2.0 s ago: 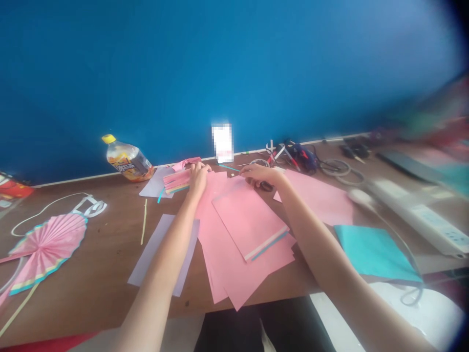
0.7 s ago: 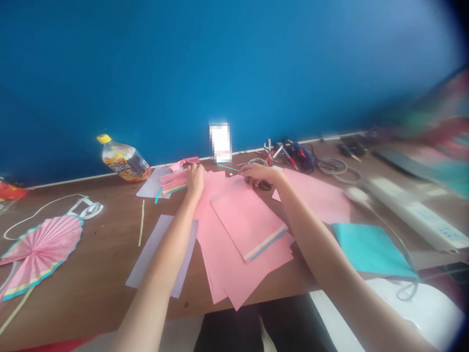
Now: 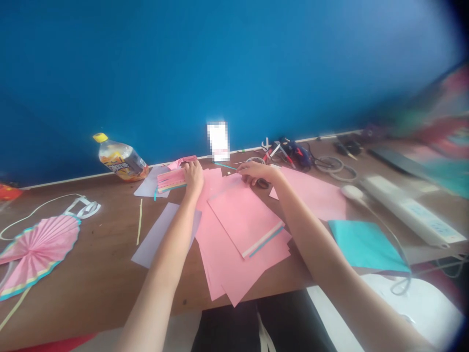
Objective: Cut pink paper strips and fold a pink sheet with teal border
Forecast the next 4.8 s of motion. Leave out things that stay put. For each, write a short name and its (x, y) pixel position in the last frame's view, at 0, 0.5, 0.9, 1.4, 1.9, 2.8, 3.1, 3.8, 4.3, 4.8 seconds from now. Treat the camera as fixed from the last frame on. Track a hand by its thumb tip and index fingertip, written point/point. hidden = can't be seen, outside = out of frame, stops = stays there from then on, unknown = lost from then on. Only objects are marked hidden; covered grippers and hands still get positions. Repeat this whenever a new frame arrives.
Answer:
lavender paper sheet: (166, 238) (166, 239) (166, 239) (166, 239) (166, 239) (162, 256) stops
teal paper strip: hidden hidden (230, 162) (229, 165) (233, 167) (228, 187) stops
left hand: (195, 170)/(198, 166) (226, 159)/(222, 155) (233, 163)/(225, 161) (215, 163)/(213, 159) (226, 161)/(230, 159) (219, 190)/(219, 192) (217, 195)/(218, 197) stops
right hand: (237, 173)/(236, 174) (234, 161)/(234, 164) (233, 163)/(234, 167) (244, 158)/(246, 162) (239, 161)/(242, 164) (241, 178)/(243, 181) (240, 181)/(241, 184) stops

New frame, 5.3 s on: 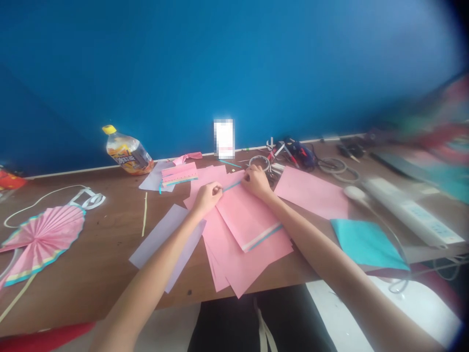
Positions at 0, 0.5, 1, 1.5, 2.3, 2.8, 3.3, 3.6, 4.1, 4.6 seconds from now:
pink sheet with teal border: (246, 211) (246, 211) (246, 211) (246, 211) (245, 212) (245, 199) (238, 194) (247, 206) (245, 204) (254, 205)
teal paper strip: (232, 185) (234, 184) (229, 188) (227, 187) (229, 187) (229, 181) (236, 177) (235, 178) (229, 176) (227, 201)
left hand: (221, 191)/(223, 192) (221, 192)/(222, 193) (220, 192)/(223, 192) (215, 195)/(219, 193) (221, 192)/(217, 193) (225, 182)/(224, 180) (227, 179)/(227, 180) (227, 176)/(228, 179) (227, 179)/(226, 182) (237, 185)/(237, 180)
right hand: (246, 179)/(246, 181) (251, 176)/(247, 173) (244, 187)/(234, 188) (241, 186)/(232, 186) (238, 184)/(228, 176) (239, 181)/(234, 177) (248, 175)/(243, 170) (246, 174)/(244, 172) (244, 176)/(239, 171) (249, 182)/(246, 182)

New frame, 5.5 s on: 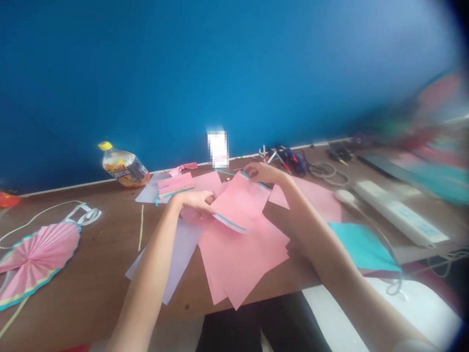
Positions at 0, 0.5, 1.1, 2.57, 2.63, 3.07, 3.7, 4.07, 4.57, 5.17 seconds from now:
pink sheet with teal border: (240, 202) (244, 214) (241, 229) stops
lavender paper sheet: (165, 255) (170, 258) (177, 244) (229, 185) (231, 186) (230, 189) (222, 197) (223, 197) stops
black-handled scissors: (262, 187) (262, 187) (262, 187) (262, 187) (262, 187) (263, 184) (257, 166) (260, 182) (259, 190) (258, 191)
teal paper strip: (229, 222) (238, 236) (239, 257) stops
left hand: (218, 213)/(218, 206) (193, 244)/(202, 221) (198, 221)/(196, 210) (220, 179)/(218, 176) (221, 180)/(218, 176) (222, 180)/(221, 177) (220, 188)/(215, 187) (219, 184)/(216, 186) (213, 183)/(213, 181) (215, 181)/(214, 175)
right hand: (253, 181)/(245, 173) (250, 185)/(241, 180) (236, 196)/(227, 192) (253, 176)/(253, 176) (259, 180)/(260, 180) (267, 190)/(261, 182) (256, 174)/(250, 166) (254, 182)/(254, 181) (257, 191)/(254, 188) (255, 196)/(254, 194)

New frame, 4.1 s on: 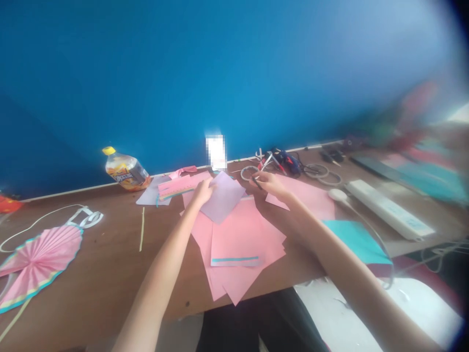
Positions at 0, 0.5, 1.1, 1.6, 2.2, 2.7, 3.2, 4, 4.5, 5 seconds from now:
black-handled scissors: (255, 182) (255, 190) (253, 191) stops
left hand: (217, 185)/(215, 187) (212, 185)/(212, 183) (213, 182)/(213, 177) (213, 182)/(214, 178) (212, 181)/(213, 178) (212, 178)/(211, 183) (214, 180)/(214, 180) stops
right hand: (251, 183)/(251, 181) (253, 191)/(251, 189) (252, 195)/(251, 195) (253, 196)/(249, 192) (254, 196)/(249, 191) (255, 196)/(249, 190) (253, 196)/(248, 191) stops

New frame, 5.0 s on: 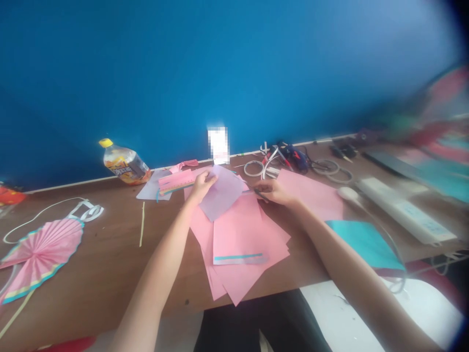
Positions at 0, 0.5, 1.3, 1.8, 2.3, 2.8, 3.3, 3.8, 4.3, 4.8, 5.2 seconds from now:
lavender paper sheet: (221, 193) (222, 193) (222, 193) (223, 192) (225, 193) (227, 195) (227, 197) (229, 199) stops
left hand: (217, 177)/(217, 174) (218, 177)/(218, 174) (218, 177)/(218, 174) (218, 178)/(217, 178) (222, 177)/(222, 177) (227, 180)/(227, 180) (228, 181)/(227, 182) (232, 184)/(230, 184) (233, 183)/(232, 183) stops

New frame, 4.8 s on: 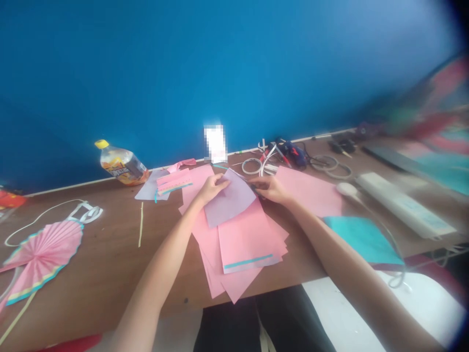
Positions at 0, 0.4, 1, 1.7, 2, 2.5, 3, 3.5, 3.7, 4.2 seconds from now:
lavender paper sheet: (229, 198) (229, 200) (229, 201) (223, 190) (224, 190) (225, 192) (227, 197) (226, 197) (222, 196) (222, 196)
black-handled scissors: (254, 185) (253, 184) (253, 184) (264, 171) (269, 167) (260, 175) (260, 181) (264, 174) (266, 169) (268, 165)
left hand: (230, 182)/(231, 181) (231, 183)/(232, 182) (232, 184)/(232, 183) (218, 173)/(212, 180) (220, 177)/(217, 175) (222, 181)/(219, 174) (236, 181)/(235, 168) (237, 182)/(239, 181) (242, 191)/(239, 189) (242, 192)/(239, 195)
right hand: (254, 191)/(246, 183) (252, 191)/(245, 183) (252, 190)/(245, 183) (266, 169)/(261, 166) (273, 165)/(265, 167) (262, 173)/(253, 178) (265, 179)/(254, 183) (269, 171)/(256, 173) (272, 165)/(260, 166) (274, 164)/(264, 164)

